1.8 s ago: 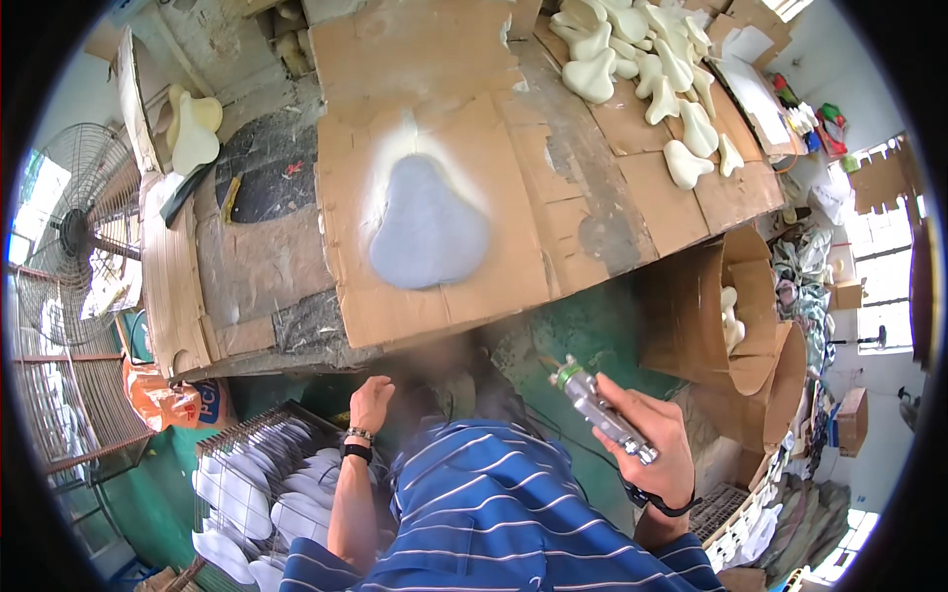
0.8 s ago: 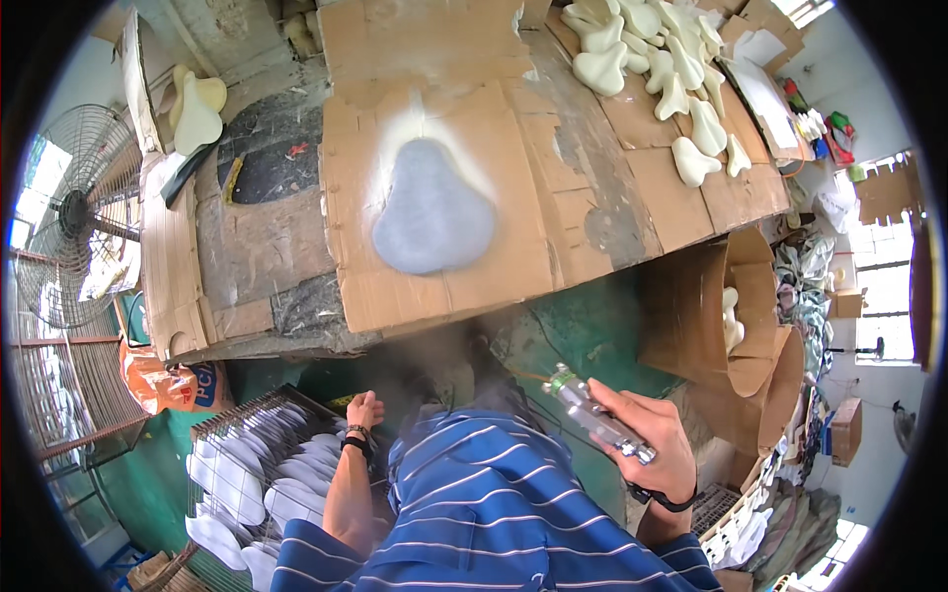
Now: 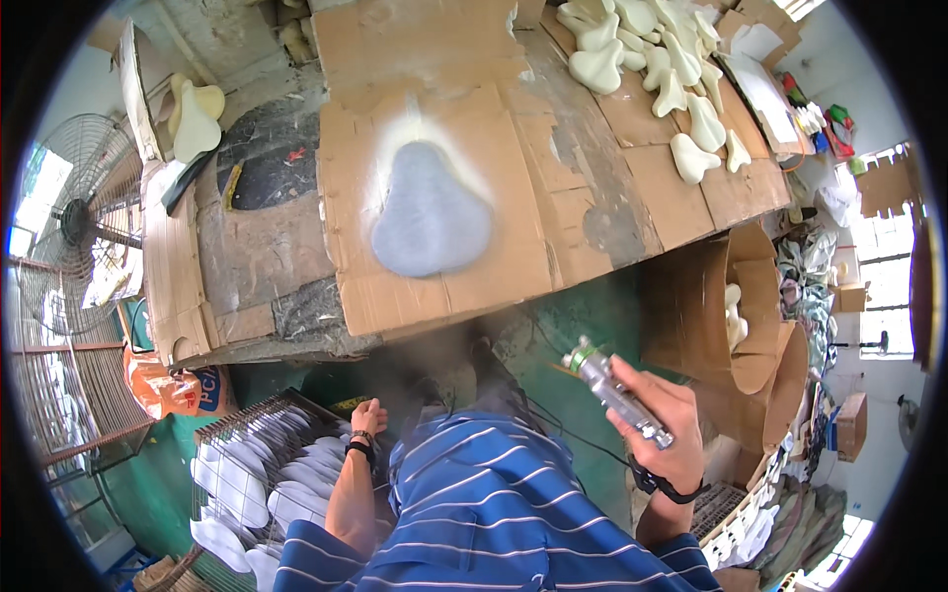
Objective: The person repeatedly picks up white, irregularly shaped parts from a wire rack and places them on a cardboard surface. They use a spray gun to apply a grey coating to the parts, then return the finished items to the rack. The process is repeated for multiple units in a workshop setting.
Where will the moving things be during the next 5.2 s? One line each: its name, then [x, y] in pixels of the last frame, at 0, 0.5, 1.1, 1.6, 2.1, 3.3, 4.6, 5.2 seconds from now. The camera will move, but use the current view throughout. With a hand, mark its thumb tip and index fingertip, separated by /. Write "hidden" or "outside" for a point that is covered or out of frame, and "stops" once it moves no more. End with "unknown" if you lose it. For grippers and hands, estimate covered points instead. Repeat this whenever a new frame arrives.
metal spray gun with green collar: [615, 394] [623, 404] [627, 388] [608, 387] [574, 392] [408, 447] [400, 523] [410, 531]
grey saddle-shaped cover: [430, 219] [430, 219] [430, 219] [446, 207] [443, 83] outside outside outside
left hand: [375, 397]/[377, 402] [374, 393]/[376, 396] [388, 277]/[379, 271] [397, 244]/[388, 236] [353, 101]/[352, 89] outside outside outside
right hand: [621, 417]/[615, 362] [633, 432]/[626, 373] [621, 413]/[632, 359] [603, 404]/[612, 361] [572, 415]/[579, 368] [426, 455]/[394, 447] [410, 528]/[393, 521] [417, 540]/[403, 531]

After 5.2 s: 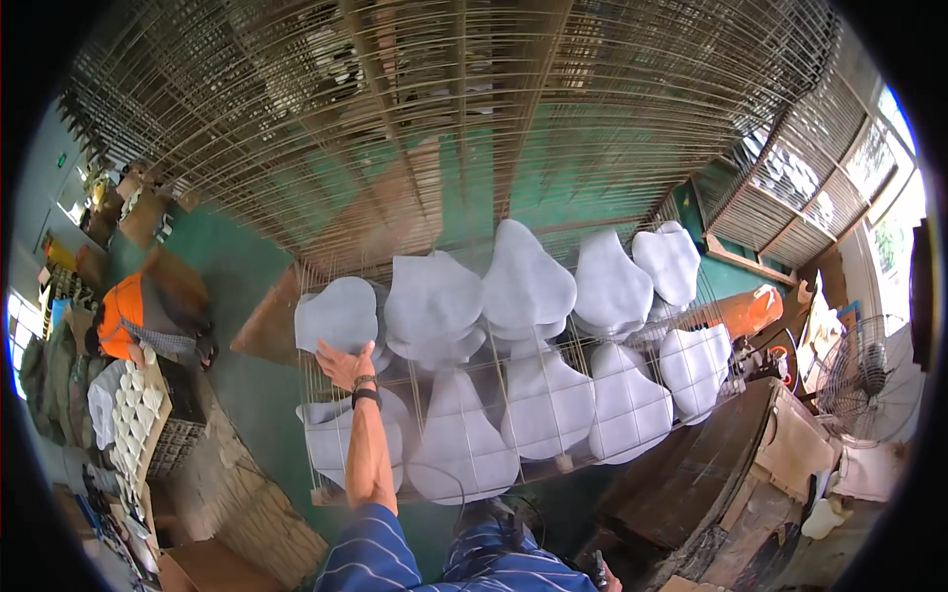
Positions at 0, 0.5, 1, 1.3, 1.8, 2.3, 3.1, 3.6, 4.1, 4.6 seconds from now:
metal spray gun with green collar: [600, 570] outside outside outside outside outside outside outside outside outside
left hand: [369, 346]/[315, 342] [464, 379]/[422, 355] [578, 544]/[589, 520] [585, 548]/[598, 533] [625, 531]/[631, 526] [600, 487]/[597, 490] [607, 507]/[607, 503] stops
right hand: [588, 566]/[593, 549] outside/[605, 579] outside outside outside stops

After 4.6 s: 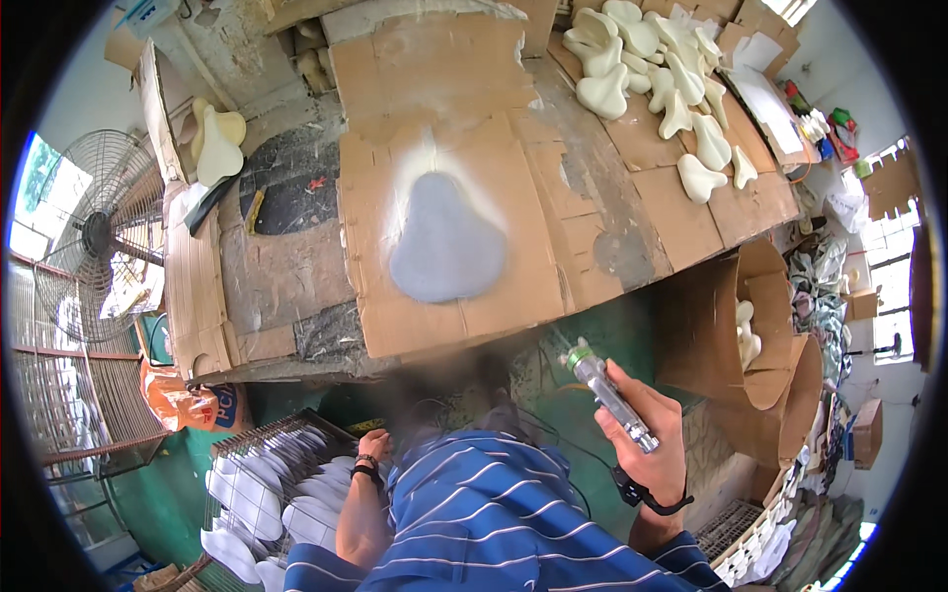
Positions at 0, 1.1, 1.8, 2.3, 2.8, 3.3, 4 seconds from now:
metal spray gun with green collar: [609, 394] [626, 399] [644, 415] [574, 386] [561, 396] [554, 379] hidden
grey saddle-shaped cover: [446, 246] [446, 246] [446, 246] [446, 237] [443, 228] [315, 269] [330, 584]
left hand: [387, 432]/[387, 429] [386, 425]/[383, 420] [412, 293]/[402, 287] [402, 264]/[381, 257] [399, 228]/[400, 221] [278, 343]/[275, 328] outside
right hand: [603, 418]/[611, 365] [617, 423]/[626, 374] [635, 431]/[647, 392] [574, 395]/[576, 377] [565, 405]/[564, 392] [554, 384]/[553, 381] [501, 353]/[501, 347]

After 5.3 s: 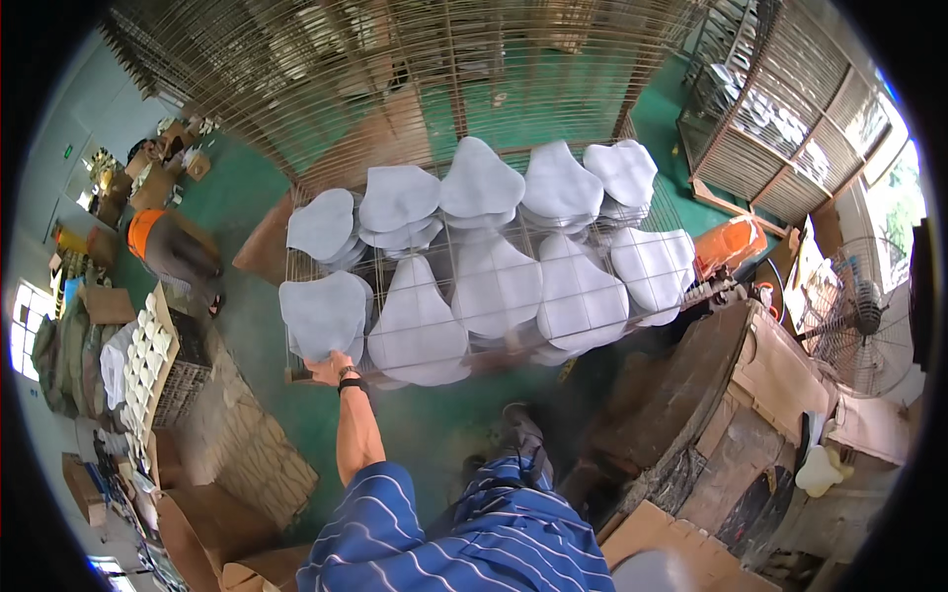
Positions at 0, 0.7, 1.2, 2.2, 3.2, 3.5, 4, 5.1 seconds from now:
metal spray gun with green collar: hidden hidden [531, 579] outside outside outside outside outside
left hand: [328, 353]/[305, 358] [336, 315]/[317, 310] [629, 425]/[636, 418] [601, 421]/[601, 418] [593, 427]/[594, 425] [576, 413]/[576, 410] [579, 418]/[580, 416] [587, 427]/[587, 429]
right hand: [576, 535]/[577, 535] [537, 554]/[536, 554] [523, 573]/[526, 575] outside outside outside outside outside

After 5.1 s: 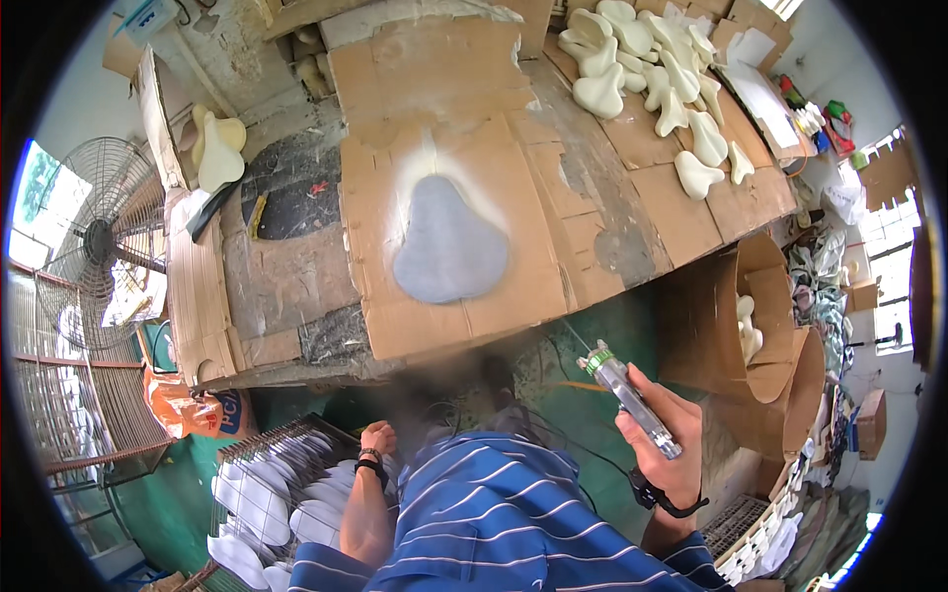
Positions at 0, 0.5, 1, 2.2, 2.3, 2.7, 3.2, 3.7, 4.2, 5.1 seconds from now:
metal spray gun with green collar: [628, 398] [628, 419] [659, 412] [646, 375] [636, 376] [562, 360] [450, 401] [451, 402] [492, 394] [603, 404]
grey saddle-shaped cover: [449, 247] [449, 247] [449, 247] [477, 122] [453, 109] [308, 452] outside outside outside hidden
left hand: [387, 425]/[389, 419] [388, 423]/[389, 419] [409, 309]/[401, 301] [425, 135]/[417, 110] [390, 149]/[378, 120] [331, 483]/[300, 455] outside outside outside [371, 440]/[383, 441]
right hand: [619, 419]/[632, 369] [615, 448]/[623, 405] [650, 434]/[660, 386] [643, 391]/[647, 350] [634, 389]/[633, 350] [564, 374]/[542, 350] [462, 411]/[446, 404] [467, 405]/[435, 406] [503, 406]/[476, 389] [602, 423]/[604, 374]

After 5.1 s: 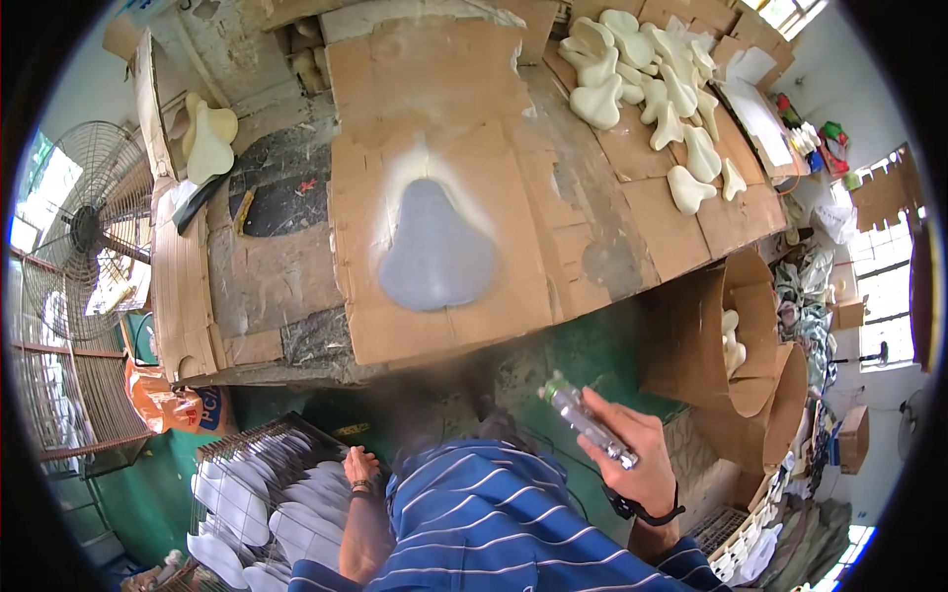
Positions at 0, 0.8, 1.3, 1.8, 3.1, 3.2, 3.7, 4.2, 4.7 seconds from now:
metal spray gun with green collar: [587, 422] [581, 424] [591, 387] [608, 414] [590, 392] [594, 388] [592, 427] [606, 428] [599, 437]
left hand: [350, 444]/[362, 446] [355, 431]/[366, 435] [402, 340]/[397, 326] [466, 287]/[458, 268] [369, 433]/[365, 425] [370, 437]/[365, 430] [375, 433]/[371, 425] [374, 430]/[371, 423] [370, 408]/[367, 401]
right hand: [586, 440]/[589, 392] [582, 446]/[580, 398] [582, 407]/[595, 356] [602, 432]/[615, 384] [583, 409]/[591, 361] [586, 408]/[595, 355] [592, 444]/[594, 393] [599, 444]/[609, 394] [596, 456]/[601, 409]

